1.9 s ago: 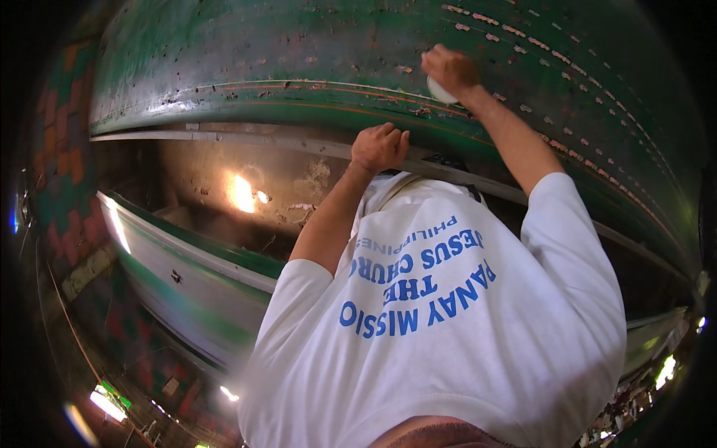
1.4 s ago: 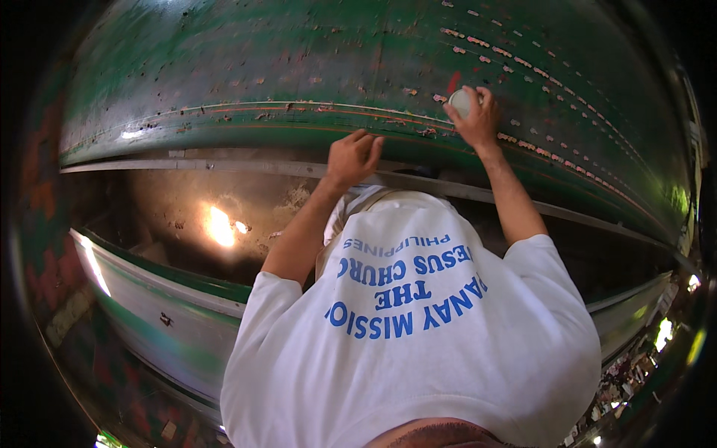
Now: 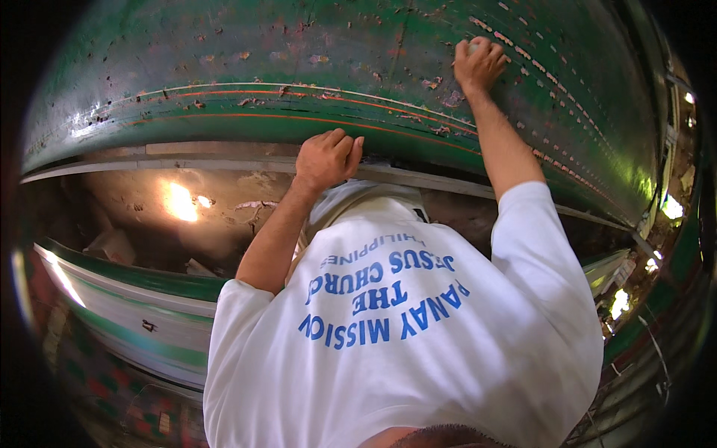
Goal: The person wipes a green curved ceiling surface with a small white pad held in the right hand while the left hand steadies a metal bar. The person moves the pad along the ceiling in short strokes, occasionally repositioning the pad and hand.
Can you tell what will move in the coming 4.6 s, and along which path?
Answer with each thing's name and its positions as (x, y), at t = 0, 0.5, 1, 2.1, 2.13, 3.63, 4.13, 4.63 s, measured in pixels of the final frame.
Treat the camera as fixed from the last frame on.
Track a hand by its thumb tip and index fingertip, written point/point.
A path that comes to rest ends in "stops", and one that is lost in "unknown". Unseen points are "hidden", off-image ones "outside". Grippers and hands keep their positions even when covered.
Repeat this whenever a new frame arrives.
small round white pad: (475, 53) (460, 41) (444, 29) (436, 21) (434, 15) hidden outside outside
left hand: (359, 140)/(345, 153) (362, 141)/(348, 154) (359, 144)/(345, 156) (351, 144)/(340, 160) (349, 146)/(339, 161) (312, 137)/(311, 158) (324, 150)/(320, 170) (326, 146)/(323, 166)
right hand: (460, 43)/(472, 41) (472, 45)/(485, 46) (429, 24)/(440, 20) (423, 11)/(435, 9) (423, 5)/(435, 3) outside outside outside

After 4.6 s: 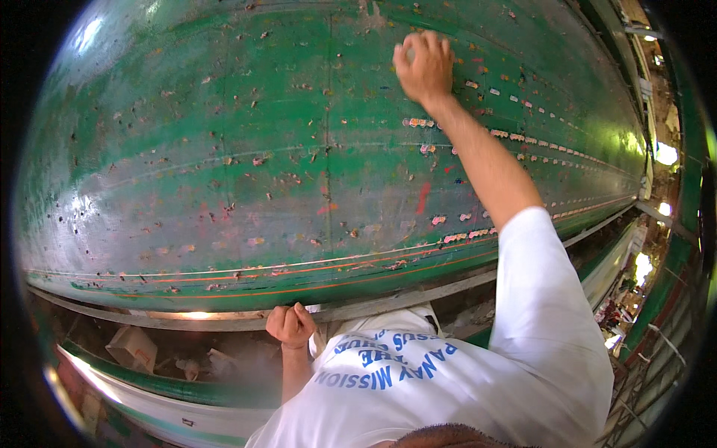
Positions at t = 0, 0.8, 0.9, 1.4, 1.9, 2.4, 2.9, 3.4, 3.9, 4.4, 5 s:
small round white pad: (416, 57) (410, 105) (413, 71) (425, 57) (430, 82) (421, 79) hidden hidden hidden hidden hidden
left hand: (295, 302)/(298, 316) (294, 301)/(297, 315) (292, 300)/(296, 314) (358, 294)/(358, 312) (352, 285)/(356, 300) (344, 282)/(349, 298) (345, 281)/(351, 297) (343, 282)/(349, 297) (344, 285)/(350, 298) (356, 285)/(359, 301) (370, 291)/(368, 308)
right hand: (392, 56)/(401, 52) (393, 94)/(400, 88) (390, 68)/(399, 63) (402, 56)/(409, 49) (405, 88)/(408, 77) (400, 84)/(405, 74) (412, 56)/(418, 49) (402, 57)/(407, 49) (402, 49)/(407, 43) (421, 51)/(432, 47) (427, 23)/(438, 25)

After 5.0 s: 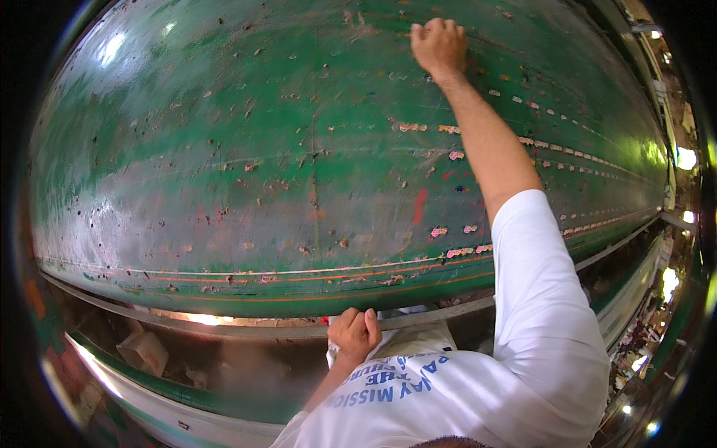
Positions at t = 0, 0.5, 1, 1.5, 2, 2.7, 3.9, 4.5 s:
small round white pad: hidden (468, 31) (444, 23) (417, 16) (339, 41) (401, 54) (439, 44) (478, 77)
left hand: (368, 309)/(365, 327) (372, 312)/(367, 329) (366, 306)/(363, 326) (353, 307)/(352, 327) (344, 308)/(348, 327) (348, 313)/(353, 330) (359, 317)/(359, 326) (359, 315)/(361, 326)
right hand: (419, 31)/(430, 31) (452, 23)/(462, 24) (447, 17)/(457, 19) (395, 13)/(405, 9) (326, 51)/(330, 37) (382, 48)/(390, 43) (429, 38)/(437, 36) (459, 68)/(467, 65)

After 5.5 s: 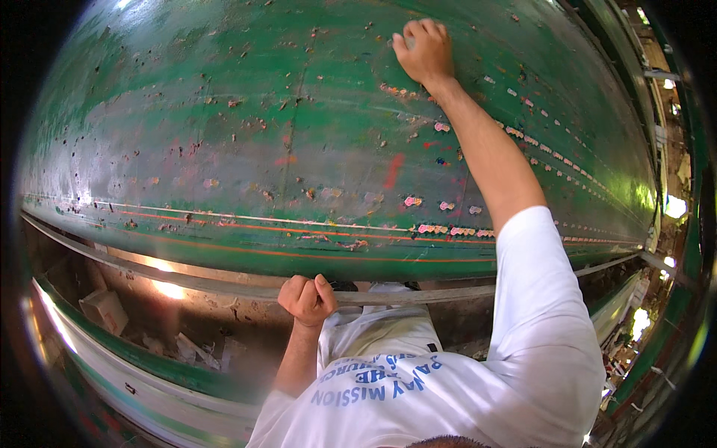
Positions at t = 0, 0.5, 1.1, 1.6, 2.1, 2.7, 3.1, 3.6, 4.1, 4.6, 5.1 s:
small round white pad: (413, 45) (360, 41) (407, 80) (441, 73) (452, 51) (437, 77) (429, 54) (415, 123) (433, 100) (443, 168) (443, 168)
left hand: (316, 273)/(315, 293) (320, 272)/(318, 293) (316, 275)/(317, 293) (317, 276)/(315, 295) (315, 275)/(315, 294) (315, 272)/(313, 295) (313, 268)/(311, 291) (299, 262)/(301, 284) (286, 253)/(283, 275) (282, 235)/(274, 249) (284, 227)/(277, 242)
right hand: (387, 39)/(397, 35) (349, 41)/(356, 35) (389, 76)/(395, 67) (422, 70)/(430, 64) (437, 48)/(447, 48) (425, 69)/(434, 68) (414, 46)/(424, 47) (390, 121)/(399, 112) (406, 93)/(417, 83) (502, 163)/(512, 145) (480, 232)/(500, 213)

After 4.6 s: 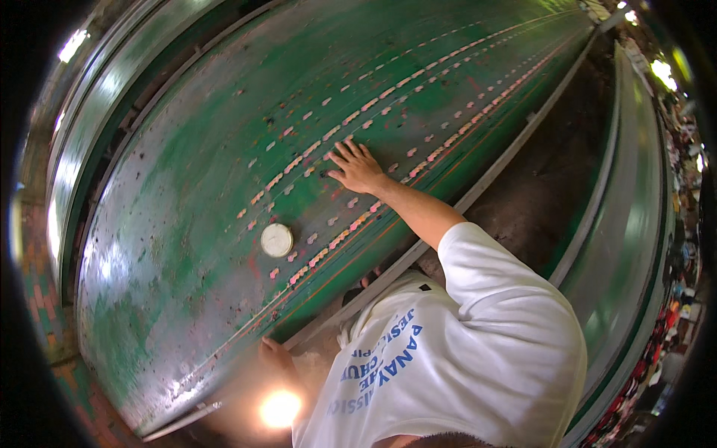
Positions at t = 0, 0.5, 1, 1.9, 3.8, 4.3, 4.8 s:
small round white pad: (277, 240) (277, 240) (277, 240) (277, 240) (271, 310) stops
left hand: (262, 335)/(270, 344) (262, 330)/(270, 339) (265, 332)/(273, 342) (297, 307)/(304, 317) (245, 352)/(255, 360) (252, 345)/(260, 356) (269, 335)/(277, 347)
right hand: (330, 175)/(330, 152) (373, 227)/(375, 198) (373, 249)/(368, 222) (369, 232)/(363, 221) (274, 307)/(267, 302) (276, 305)/(266, 301) (279, 301)/(270, 296)

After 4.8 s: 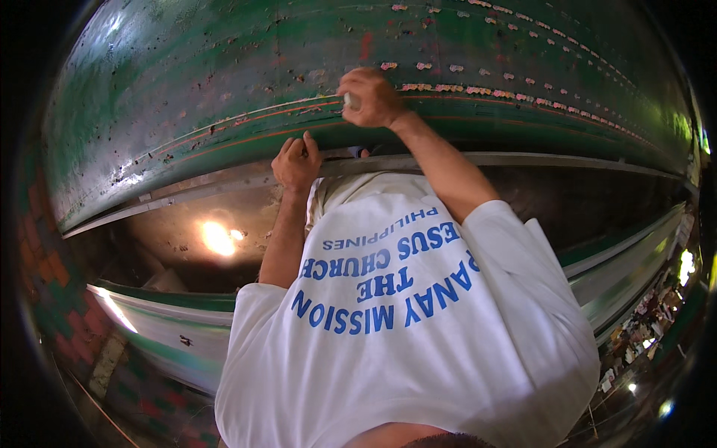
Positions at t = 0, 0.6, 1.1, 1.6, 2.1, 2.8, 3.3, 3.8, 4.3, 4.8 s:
small round white pad: (353, 101) (389, 70) (403, 55) (411, 44) (410, 65) (416, 61) (406, 70) (411, 57) (410, 69) (415, 60)
right hand: (355, 100)/(350, 88) (380, 59)/(385, 57) (390, 50)/(395, 48) (398, 42)/(402, 40) (398, 56)/(405, 54) (405, 38)/(412, 40) (402, 42)/(404, 42) (405, 38)/(407, 37) stops

